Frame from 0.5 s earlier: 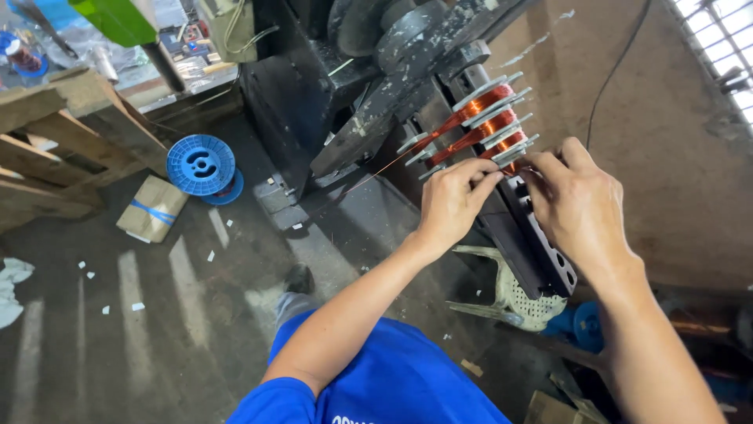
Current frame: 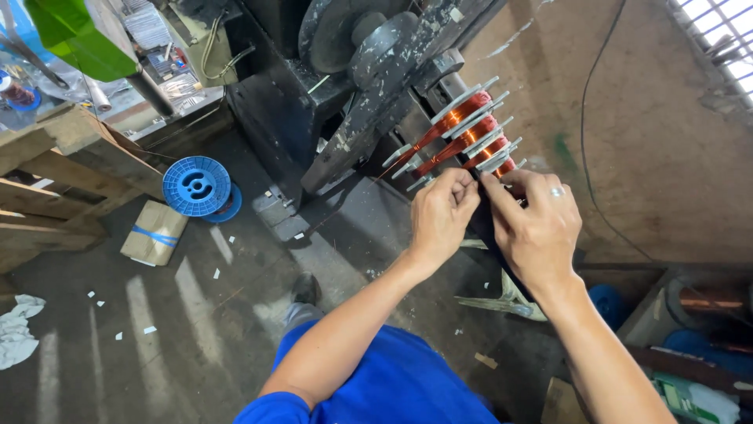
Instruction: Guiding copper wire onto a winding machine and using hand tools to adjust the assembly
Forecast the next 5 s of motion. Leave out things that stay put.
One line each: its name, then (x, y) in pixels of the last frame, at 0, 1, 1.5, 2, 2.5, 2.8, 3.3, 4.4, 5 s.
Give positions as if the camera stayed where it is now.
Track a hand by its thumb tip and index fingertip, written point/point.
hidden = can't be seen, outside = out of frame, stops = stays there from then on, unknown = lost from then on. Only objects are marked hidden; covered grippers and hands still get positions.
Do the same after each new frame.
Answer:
thin copper tie wire: (479, 178) (472, 175) (487, 185) (485, 185) (473, 183) (479, 181) (468, 176) (494, 182) (495, 183)
right hand: (498, 190)/(486, 177) (488, 198)/(478, 177) (519, 202)/(516, 186) (492, 193)/(496, 189) (475, 182)/(482, 185) (492, 172)/(497, 161) (491, 185)/(475, 174) (530, 195)/(534, 178) (516, 195)/(519, 181)

